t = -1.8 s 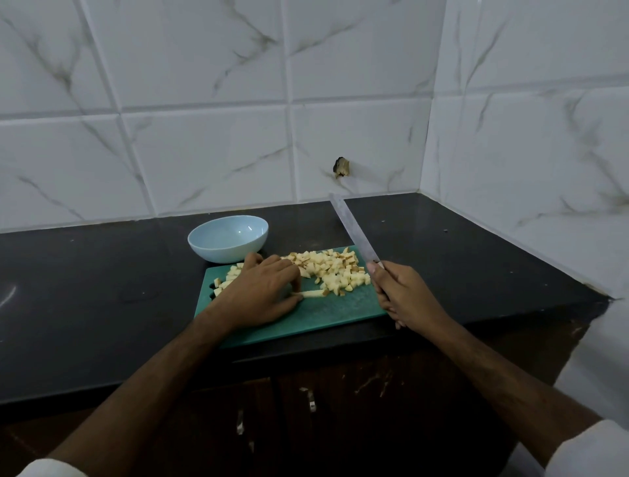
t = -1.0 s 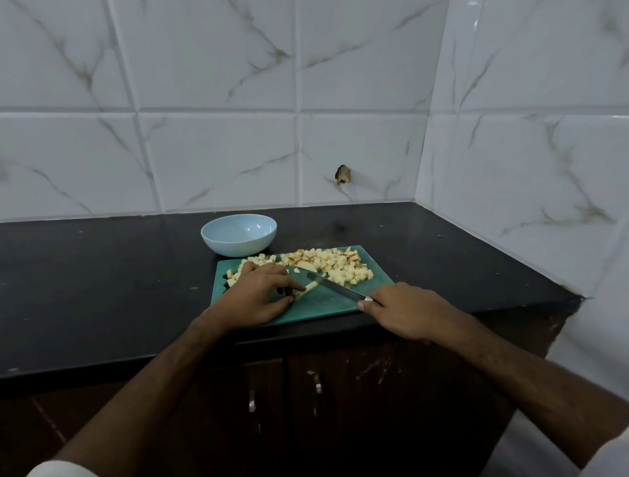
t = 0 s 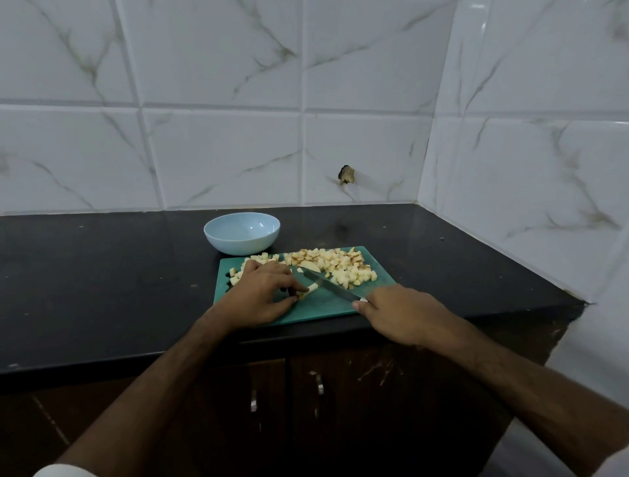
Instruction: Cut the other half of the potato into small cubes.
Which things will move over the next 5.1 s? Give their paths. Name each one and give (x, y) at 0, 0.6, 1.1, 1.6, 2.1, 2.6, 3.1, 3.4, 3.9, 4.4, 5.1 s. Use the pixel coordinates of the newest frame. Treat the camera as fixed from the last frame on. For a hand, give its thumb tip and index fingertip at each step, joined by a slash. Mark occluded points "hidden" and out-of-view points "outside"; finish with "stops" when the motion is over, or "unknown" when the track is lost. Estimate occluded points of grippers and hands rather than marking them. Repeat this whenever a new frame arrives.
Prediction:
kitchen knife with black handle: (342, 291) (344, 305) (340, 306) (337, 305) (333, 307) (330, 308) (333, 311) (326, 311) (322, 316) (357, 291) (355, 289)
potato slice with brown skin: (311, 267) (311, 267) (311, 267) (311, 267) (311, 267) (311, 267) (311, 267) (311, 267) (311, 267) (313, 263) (311, 286)
left hand: (299, 296)/(307, 291) (299, 296)/(301, 292) (297, 297)/(297, 296) (297, 298)/(295, 296) (296, 298)/(293, 296) (297, 299)/(290, 298) (293, 293)/(294, 274) (296, 296)/(296, 271) (265, 264)/(286, 256) (314, 261)/(317, 256) (302, 287)/(306, 282)
right hand: (350, 300)/(370, 320) (345, 313)/(367, 334) (340, 315)/(360, 336) (337, 312)/(357, 333) (332, 314)/(355, 336) (328, 315)/(351, 337) (336, 319)/(361, 341) (326, 317)/(350, 337) (326, 323)/(351, 345) (363, 293)/(378, 312) (361, 293)/(377, 313)

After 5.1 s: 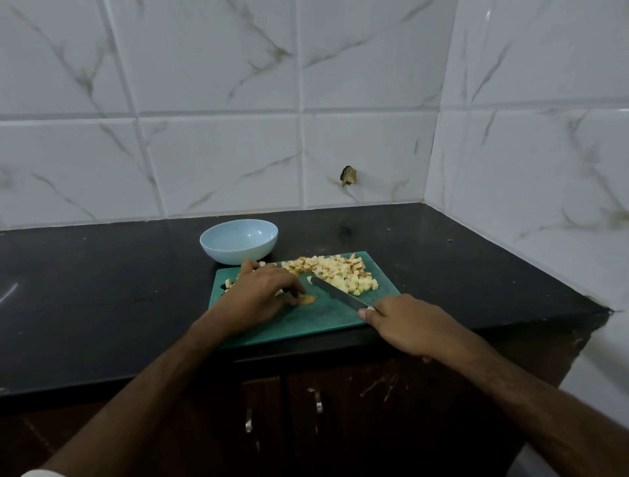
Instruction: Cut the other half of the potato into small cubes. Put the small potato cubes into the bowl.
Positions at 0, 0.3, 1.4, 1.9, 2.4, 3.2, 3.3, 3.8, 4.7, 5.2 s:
kitchen knife with black handle: (352, 301) (350, 309) (334, 303) (323, 308) (318, 311) (316, 314) (320, 316) (392, 280) (409, 275) (399, 255)
left hand: (298, 299)/(302, 294) (300, 300)/(301, 294) (299, 296)/(292, 296) (293, 292)/(289, 295) (293, 297)/(284, 301) (285, 298)/(286, 290) (296, 305)/(300, 293) (281, 284)/(289, 275) (266, 281)/(260, 267) (278, 286)/(255, 258)
right hand: (358, 306)/(377, 326) (355, 314)/(378, 337) (336, 310)/(357, 335) (325, 315)/(347, 337) (317, 318)/(337, 337) (317, 324)/(339, 340) (322, 321)/(344, 331) (397, 287)/(412, 296) (418, 284)/(422, 274) (334, 244)/(338, 255)

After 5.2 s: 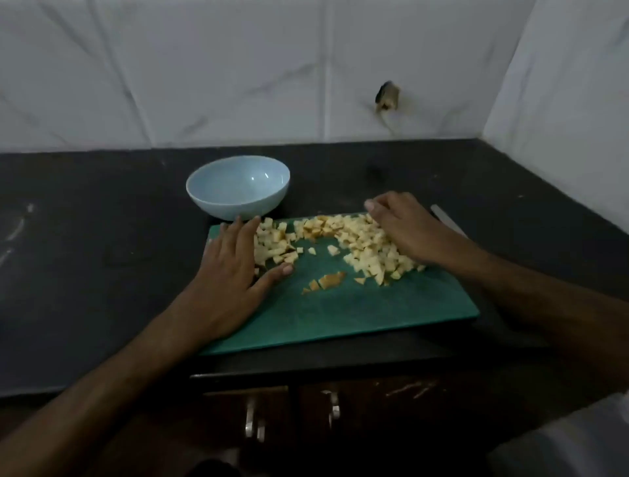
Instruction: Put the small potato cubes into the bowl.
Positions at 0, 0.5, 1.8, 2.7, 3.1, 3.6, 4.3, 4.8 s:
bunch of small potato cubes: (362, 246) (337, 240) (313, 242) (344, 228) (353, 225) (353, 221) (274, 115) outside
left hand: (287, 264)/(259, 218) (242, 230)/(238, 222) (223, 292)/(233, 253) (189, 269)/(203, 237) (194, 279)/(205, 248) (222, 292)/(213, 273) (212, 273)/(225, 263) (206, 244)/(206, 231)
right hand: (367, 202)/(369, 215) (329, 215)/(326, 208) (245, 240)/(241, 223) (215, 282)/(217, 263) (250, 270)/(245, 262) (228, 267)/(234, 252) (281, 229)/(273, 220) (229, 263)/(236, 255)

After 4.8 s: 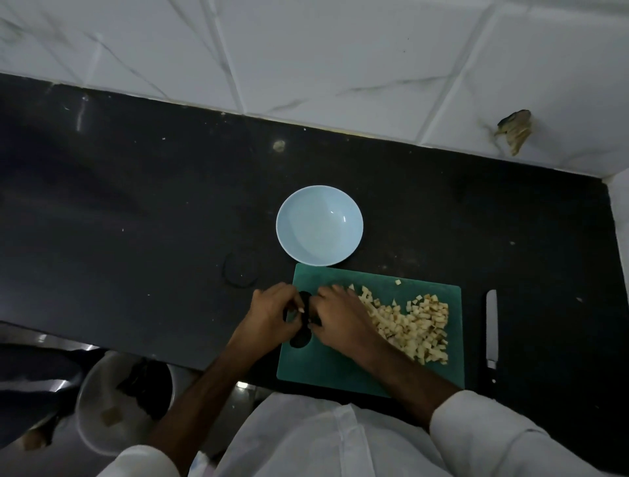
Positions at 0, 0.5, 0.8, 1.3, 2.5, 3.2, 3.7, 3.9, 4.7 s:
light blue bowl: (319, 225) (319, 225) (319, 225) (319, 225) (319, 225) (339, 223) (404, 245) (405, 237) (405, 237)
bunch of small potato cubes: (408, 325) (408, 325) (408, 325) (397, 327) (392, 336) (394, 327) (398, 236) (388, 333) (373, 331)
left hand: (297, 318)/(299, 310) (291, 238)/(307, 221) (298, 275)/(309, 258) (363, 309)/(358, 278) (362, 303)/(369, 287) (304, 243)/(297, 219) (364, 238)/(353, 222) (341, 250)/(338, 230) (362, 381)/(373, 296)
right hand: (309, 321)/(314, 310) (325, 289)/(326, 285) (343, 236)/(334, 228) (428, 310)/(426, 294) (366, 320)/(376, 305) (388, 300)/(388, 305) (384, 248)/(388, 238) (414, 237)/(398, 233) (377, 319)/(394, 289)

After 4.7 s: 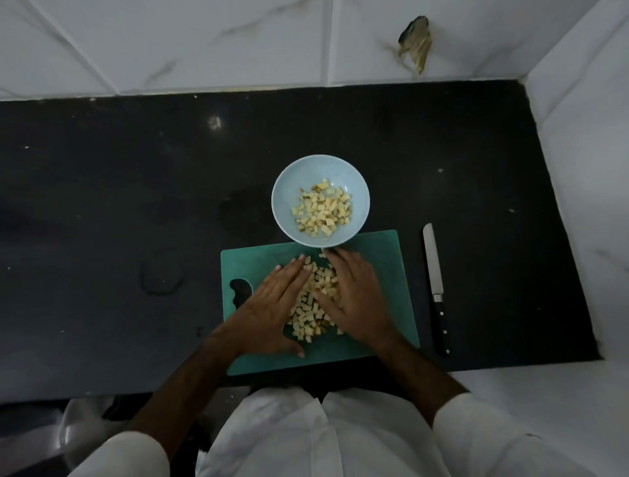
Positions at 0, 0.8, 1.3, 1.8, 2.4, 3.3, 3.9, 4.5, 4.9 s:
bunch of small potato cubes: (314, 300) (327, 297) (328, 304) (319, 293) (315, 287) (314, 199) (323, 288) (305, 295) (299, 297)
left hand: (312, 354)/(307, 265) (310, 291)/(306, 255) (312, 275)/(315, 254) (300, 272)/(307, 256) (290, 272)/(303, 256) (299, 283)/(301, 255) (298, 338)/(287, 262) (301, 311)/(297, 267) (295, 301)/(289, 289)
right hand: (315, 287)/(328, 252) (341, 300)/(349, 264) (308, 327)/(321, 260) (298, 325)/(300, 279) (298, 293)/(301, 279) (309, 182)/(295, 183) (334, 213)/(333, 200) (290, 319)/(296, 256) (295, 304)/(301, 281)

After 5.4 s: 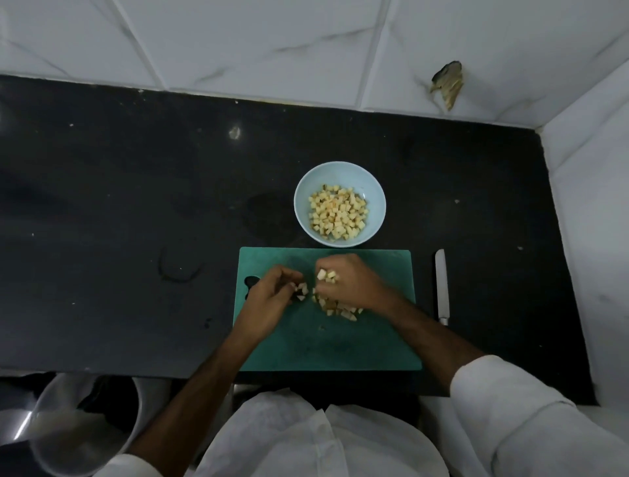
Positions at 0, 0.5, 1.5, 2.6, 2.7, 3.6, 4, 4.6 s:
bunch of small potato cubes: (328, 283) (331, 199) (339, 210) stops
left hand: (287, 285)/(300, 279) (295, 287)/(310, 272) (318, 308)/(329, 291) (313, 301)/(319, 270) (315, 301)/(324, 269) (325, 295)/(340, 266) (335, 288)/(345, 280) (323, 290)/(332, 274)
right hand: (320, 282)/(325, 282) (324, 204)/(330, 201) (314, 322)/(330, 266) (339, 181)/(347, 199) (325, 178)/(339, 189) (377, 300)/(385, 276) (345, 299)/(352, 276) (360, 289)/(360, 284)

